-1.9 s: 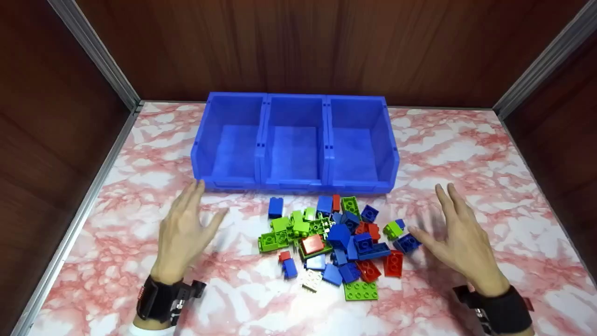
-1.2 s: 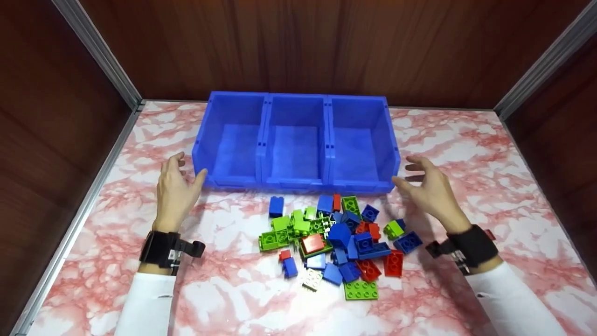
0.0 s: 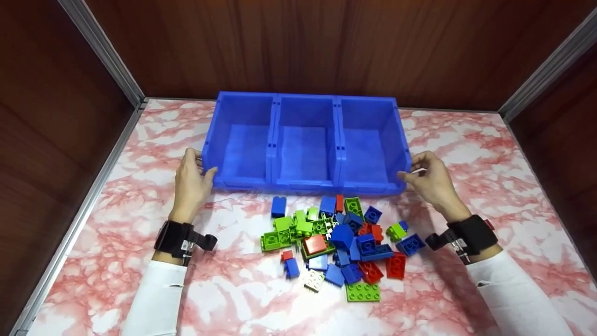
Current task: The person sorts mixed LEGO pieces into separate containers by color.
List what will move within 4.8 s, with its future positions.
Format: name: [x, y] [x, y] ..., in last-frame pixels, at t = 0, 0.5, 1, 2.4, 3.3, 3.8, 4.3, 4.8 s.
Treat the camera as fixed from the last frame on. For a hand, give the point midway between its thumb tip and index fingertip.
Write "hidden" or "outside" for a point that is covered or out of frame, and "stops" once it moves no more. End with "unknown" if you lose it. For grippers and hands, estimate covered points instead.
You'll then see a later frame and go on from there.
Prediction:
blue three-compartment bin: [305, 143] [322, 143] [340, 143] [359, 144] stops
dark blue square brick: [353, 222] [353, 222] [353, 222] [353, 222] [353, 222] [354, 220] [357, 217] [370, 177]
left hand: [215, 160] [232, 160] [253, 162] [268, 165] stops
right hand: [409, 166] [425, 166] [445, 167] [454, 168] [360, 217] [352, 222] [358, 220] [370, 181]

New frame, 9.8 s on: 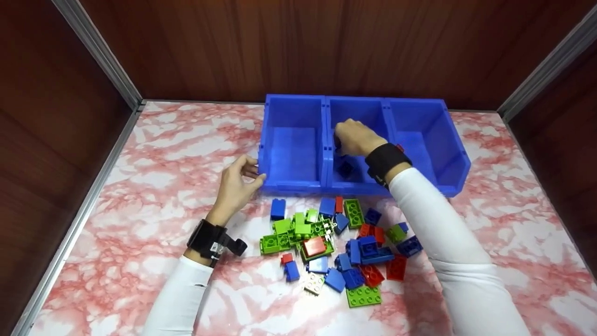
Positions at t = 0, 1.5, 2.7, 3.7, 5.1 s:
blue square brick: [368, 246] [368, 246] [365, 249] [358, 163] [341, 176]
right hand: [343, 146] [357, 176] [367, 246] [354, 166] [349, 169]

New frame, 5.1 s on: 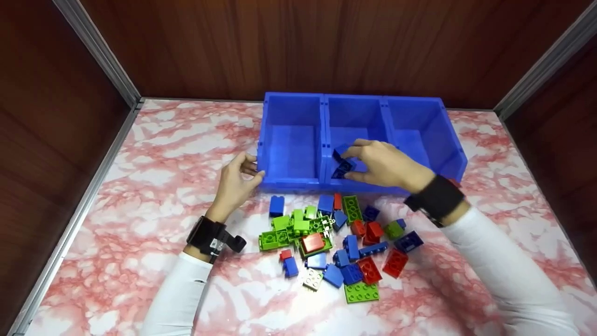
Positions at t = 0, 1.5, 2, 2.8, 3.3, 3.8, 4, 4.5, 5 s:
lime green brick: [395, 230] [392, 227] [407, 205] [412, 150] [408, 157] stops
right hand: [347, 167] [390, 235] [402, 211] [410, 147] [407, 155] [405, 148] [406, 136] [364, 152] [313, 214]

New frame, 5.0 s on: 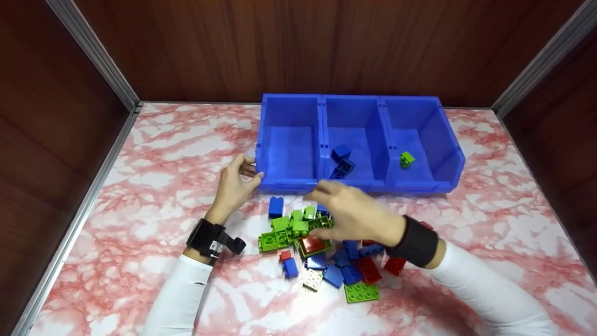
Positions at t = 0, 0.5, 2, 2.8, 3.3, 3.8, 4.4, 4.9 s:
small lime green brick: [299, 228] [297, 227] [419, 144] [408, 159] [402, 168] stops
right hand: [312, 214] [299, 229] [415, 144] [404, 164] [405, 159] [408, 195] [407, 246] [409, 248]

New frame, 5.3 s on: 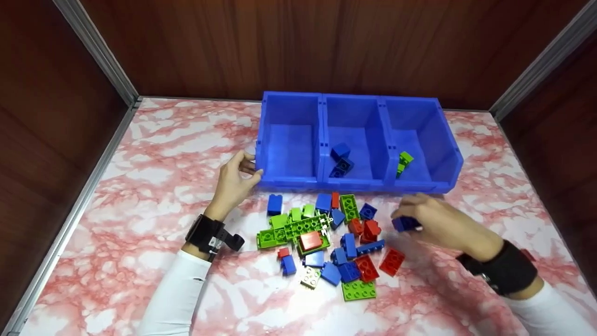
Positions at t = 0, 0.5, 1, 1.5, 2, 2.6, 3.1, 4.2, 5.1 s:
dark blue rectangular brick: [405, 223] [378, 177] [357, 162] [353, 168] [354, 174] stops
tiny blue brick: [397, 223] [397, 223] [397, 223] [397, 223] [397, 223] [397, 223] [400, 221] [393, 166] hidden
right hand: [402, 226] [373, 180] [358, 164] [353, 167] [359, 170] [397, 207] [397, 224] [384, 166] [353, 166]

